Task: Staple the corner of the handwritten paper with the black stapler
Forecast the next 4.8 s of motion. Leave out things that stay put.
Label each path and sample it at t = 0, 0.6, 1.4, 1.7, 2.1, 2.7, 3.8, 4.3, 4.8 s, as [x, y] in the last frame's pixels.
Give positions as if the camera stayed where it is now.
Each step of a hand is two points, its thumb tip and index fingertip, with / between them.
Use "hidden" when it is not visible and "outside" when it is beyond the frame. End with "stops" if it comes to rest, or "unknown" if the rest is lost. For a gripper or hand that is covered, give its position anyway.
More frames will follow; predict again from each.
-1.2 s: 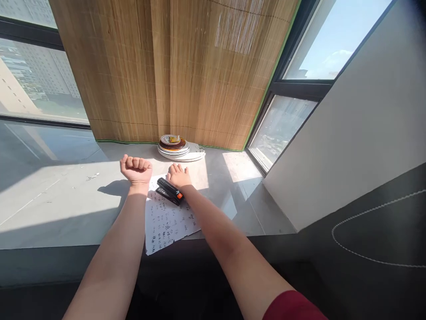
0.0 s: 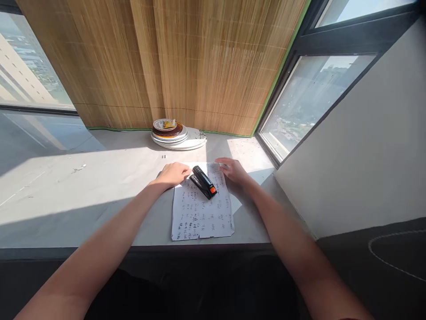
right hand: [219, 165]/[212, 160] [219, 168]/[210, 172] [211, 167]/[208, 170] [211, 168]/[207, 170] [213, 165]/[212, 155] [216, 163]/[214, 155] [205, 178]/[199, 172] [217, 178]/[213, 176] [218, 179]/[213, 176]

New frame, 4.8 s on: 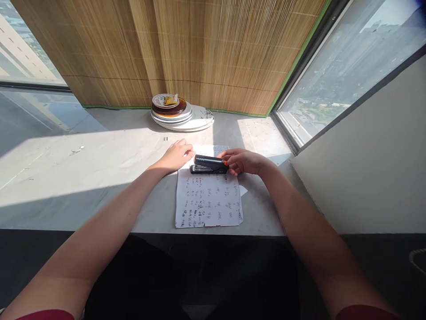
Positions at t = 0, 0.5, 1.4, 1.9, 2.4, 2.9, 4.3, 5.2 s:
black stapler with orange button: [210, 164] [210, 165] [211, 148] [215, 150] [210, 170] [210, 170] [210, 170] [217, 155]
small strip of metal staples: hidden hidden hidden hidden [200, 149] hidden hidden [253, 145]
left hand: [192, 153]/[189, 158] [192, 152]/[188, 157] [193, 144]/[199, 144] [189, 146]/[198, 142] [200, 147]/[202, 145] [203, 146]/[199, 144] [172, 144]/[173, 144] [190, 134]/[194, 136]

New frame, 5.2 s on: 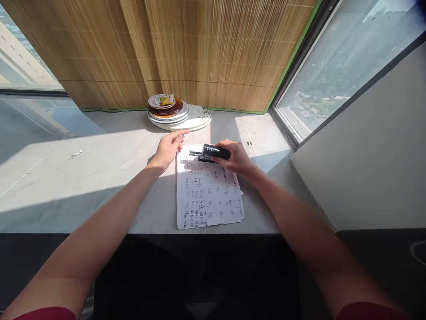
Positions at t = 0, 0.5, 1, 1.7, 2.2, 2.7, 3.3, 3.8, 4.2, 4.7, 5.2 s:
black stapler with orange button: [214, 154] [215, 152] [213, 154] [217, 152] [223, 150] [217, 155] [216, 154] [240, 147] [233, 153] [218, 156] [214, 158]
handwritten white paper: [208, 188] [208, 188] [208, 188] [208, 188] [208, 188] [208, 188] [208, 188] [196, 191] [196, 194] stops
left hand: [185, 134]/[190, 135] [197, 150]/[197, 146] [201, 157]/[201, 155] [198, 156]/[199, 152] [198, 154]/[197, 152] [201, 156]/[200, 156] [204, 154]/[201, 156] [200, 165]/[202, 163] [208, 178]/[222, 167] [209, 181]/[222, 169] [210, 182]/[221, 171]
right hand: [212, 159]/[213, 154] [214, 157]/[215, 153] [212, 159]/[212, 155] [215, 158]/[215, 153] [220, 154]/[221, 149] [216, 160]/[214, 154] [212, 156]/[212, 150] [235, 149]/[237, 145] [227, 158]/[227, 152] [214, 160]/[206, 153] [212, 160]/[204, 156]

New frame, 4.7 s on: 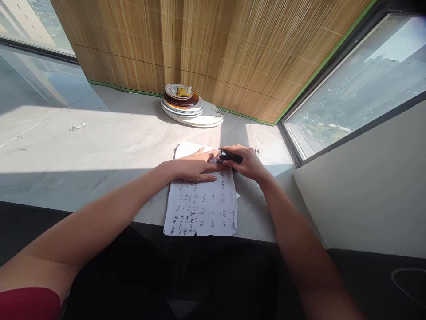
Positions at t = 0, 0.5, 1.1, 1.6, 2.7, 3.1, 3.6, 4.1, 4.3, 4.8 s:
black stapler with orange button: [230, 157] [222, 159] [218, 161] [216, 162] [261, 140] [250, 146] [247, 148] [213, 169] [224, 176] [169, 178]
handwritten white paper: [201, 191] [202, 192] [201, 192] [201, 191] [204, 191] [205, 190] [203, 192] [203, 192] [215, 190] [242, 188]
left hand: [216, 180]/[230, 171] [217, 181]/[228, 173] [217, 182]/[227, 175] [217, 182]/[225, 178] [209, 163]/[212, 160] [209, 163]/[214, 163] [209, 164]/[210, 165] [203, 138]/[203, 139] [197, 132]/[198, 135] [193, 125]/[191, 132]
right hand: [224, 161]/[217, 152] [221, 160]/[214, 154] [220, 161]/[213, 155] [220, 162]/[211, 160] [248, 142]/[253, 145] [237, 145]/[245, 150] [236, 147]/[245, 151] [206, 168]/[212, 170] [216, 177]/[220, 178] [260, 149]/[257, 151]

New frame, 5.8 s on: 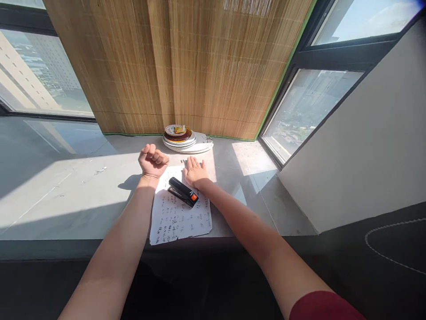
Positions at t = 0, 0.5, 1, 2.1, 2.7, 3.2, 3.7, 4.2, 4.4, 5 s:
black stapler with orange button: [183, 192] [183, 192] [183, 192] [222, 181] [219, 184] [216, 184] [219, 165] [223, 170] [214, 183] [215, 186]
handwritten white paper: [180, 204] [224, 206] [224, 201] [221, 195] stops
left hand: [148, 141]/[150, 157] [204, 167]/[206, 164] [205, 177]/[210, 174] [209, 180]/[214, 173] [201, 172]/[206, 168] [202, 172]/[206, 168] [200, 158]/[208, 161] [197, 160]/[201, 157] [203, 160]/[204, 155] [205, 155]/[210, 155]
right hand: [184, 168]/[188, 158] [218, 170]/[220, 161] [225, 170]/[225, 175] [226, 184]/[224, 181] [231, 185]/[236, 181] [217, 190]/[215, 183] [223, 171]/[214, 167] [220, 173]/[222, 170] [215, 188]/[219, 184] [216, 170]/[206, 170]

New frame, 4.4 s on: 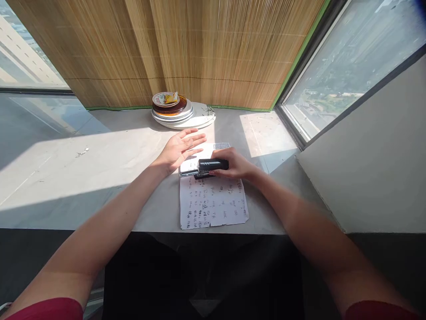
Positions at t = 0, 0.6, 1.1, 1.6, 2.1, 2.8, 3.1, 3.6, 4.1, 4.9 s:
black stapler with orange button: [211, 167] [213, 170] [213, 170] [210, 170] [219, 151] [219, 152] [220, 151] [218, 160] [244, 138] [231, 150]
handwritten white paper: [212, 188] [212, 188] [212, 188] [212, 188] [212, 188] [212, 188] [212, 188] [212, 188] [193, 194] [190, 209]
left hand: [196, 138]/[198, 131] [196, 131]/[205, 131] [173, 144]/[179, 141] [179, 142]/[180, 141] [193, 137]/[199, 138] [202, 153]/[206, 154] [201, 154]/[204, 153] [208, 164]/[210, 156] [201, 158]/[200, 161] [208, 167]/[217, 157]
right hand: [210, 174]/[216, 169] [212, 151]/[200, 151] [242, 135]/[239, 138] [212, 179]/[207, 167] [217, 158]/[220, 152] [217, 159]/[219, 151] [219, 158]/[220, 151] [214, 166]/[212, 159] [238, 140]/[241, 136] [227, 154]/[225, 148]

